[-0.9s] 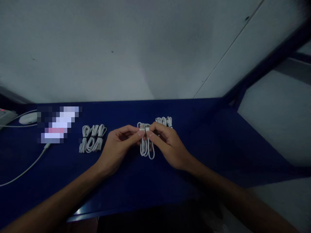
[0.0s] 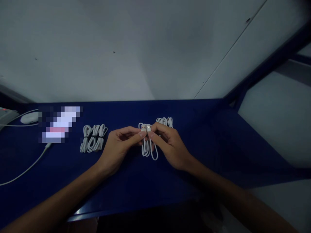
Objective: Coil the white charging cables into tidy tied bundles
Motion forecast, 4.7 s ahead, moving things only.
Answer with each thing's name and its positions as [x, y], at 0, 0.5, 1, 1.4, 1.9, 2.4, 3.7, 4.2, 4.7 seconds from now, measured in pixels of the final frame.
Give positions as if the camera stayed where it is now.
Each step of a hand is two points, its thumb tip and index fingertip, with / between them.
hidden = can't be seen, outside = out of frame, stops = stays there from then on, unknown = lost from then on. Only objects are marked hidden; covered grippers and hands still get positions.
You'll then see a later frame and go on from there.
left hand: [146, 134]/[146, 134] [146, 134]/[146, 133] [146, 134]/[146, 134] [146, 135]/[146, 132] [146, 133]/[146, 132] [145, 134]/[145, 132] [146, 134]/[151, 130] stops
right hand: [149, 133]/[150, 142] [149, 134]/[150, 142] [148, 133]/[151, 142] [149, 133]/[150, 142] [148, 133]/[150, 142] [149, 133]/[149, 141] [149, 133]/[158, 134] [147, 132]/[158, 136] [146, 134]/[158, 137]

